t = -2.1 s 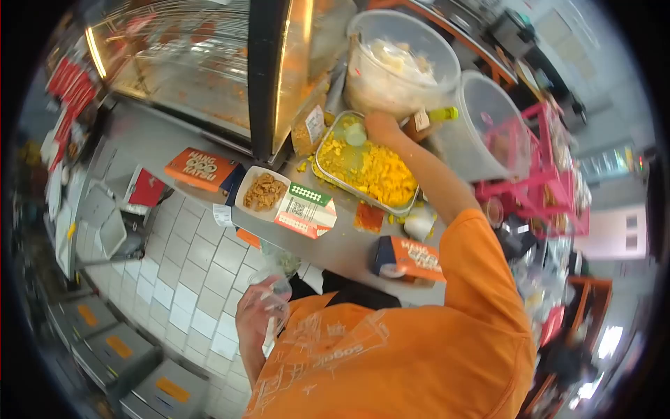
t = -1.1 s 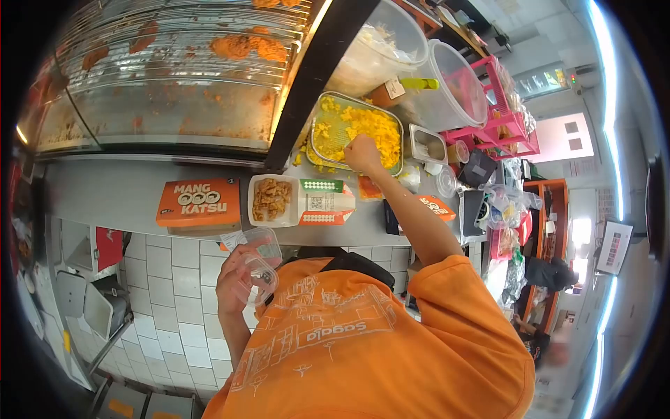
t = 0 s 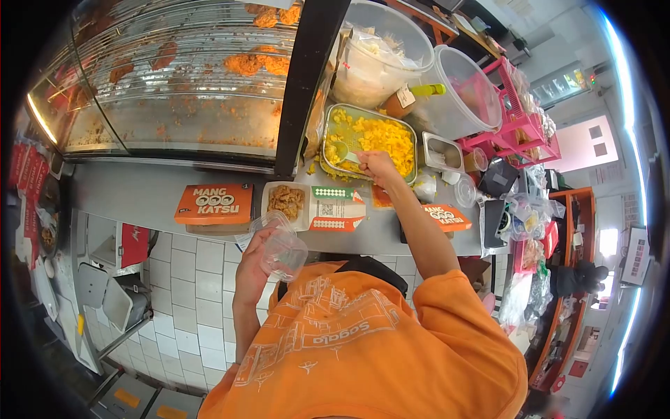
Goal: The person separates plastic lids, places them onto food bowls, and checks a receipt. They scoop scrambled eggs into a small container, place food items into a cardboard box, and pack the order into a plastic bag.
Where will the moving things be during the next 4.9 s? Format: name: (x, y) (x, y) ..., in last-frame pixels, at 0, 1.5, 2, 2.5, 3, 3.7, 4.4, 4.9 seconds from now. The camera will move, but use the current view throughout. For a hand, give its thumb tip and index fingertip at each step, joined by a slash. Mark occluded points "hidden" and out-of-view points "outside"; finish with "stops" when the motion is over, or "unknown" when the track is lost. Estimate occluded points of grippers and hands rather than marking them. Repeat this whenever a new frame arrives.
small clear plastic container with lid: (282, 255) (358, 156) (361, 176) (391, 256) (470, 279) (477, 253) (467, 223) (468, 220)
pale green plastic scoop: (343, 152) (367, 145) (370, 147) stops
left hand: (260, 245)/(277, 231) (349, 137)/(359, 134) (350, 153)/(376, 154) (412, 228)/(423, 235) (486, 278)/(482, 266) (489, 241)/(486, 240) (444, 247)/(439, 241) (422, 227)/(425, 216)
right hand: (357, 156)/(355, 156) (396, 175)/(394, 162) (412, 159)/(403, 149) (458, 238)/(441, 225) (493, 277)/(495, 267) (488, 256)/(489, 245) (483, 225)/(478, 219) (457, 230)/(459, 214)

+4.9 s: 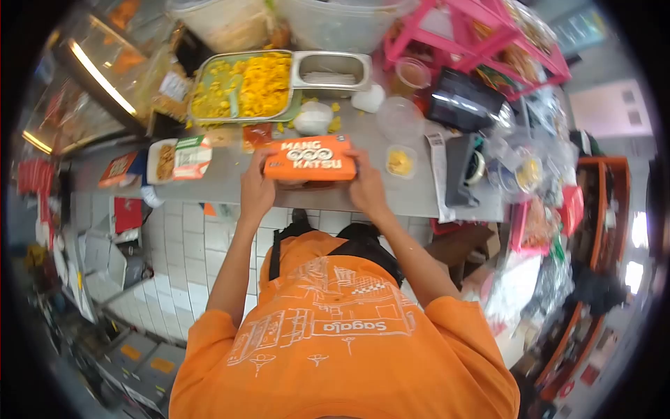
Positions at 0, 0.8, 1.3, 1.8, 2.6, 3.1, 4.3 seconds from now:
orange Mang Katsu cardboard box: (310, 162) (310, 167) (312, 167) (318, 163) (318, 172) (322, 169) (336, 169)
left hand: (267, 167)/(273, 152) (269, 174)/(273, 160) (275, 177)/(276, 165) (272, 161)/(268, 150) (280, 187)/(284, 163) (319, 204)/(325, 165) (338, 194)/(335, 163)
right hand: (353, 172)/(348, 147) (451, 192)/(447, 167) (440, 37)/(436, 32) (444, 39)/(443, 40) (360, 172)/(342, 153) (353, 186)/(329, 171) (417, 207)/(415, 210)

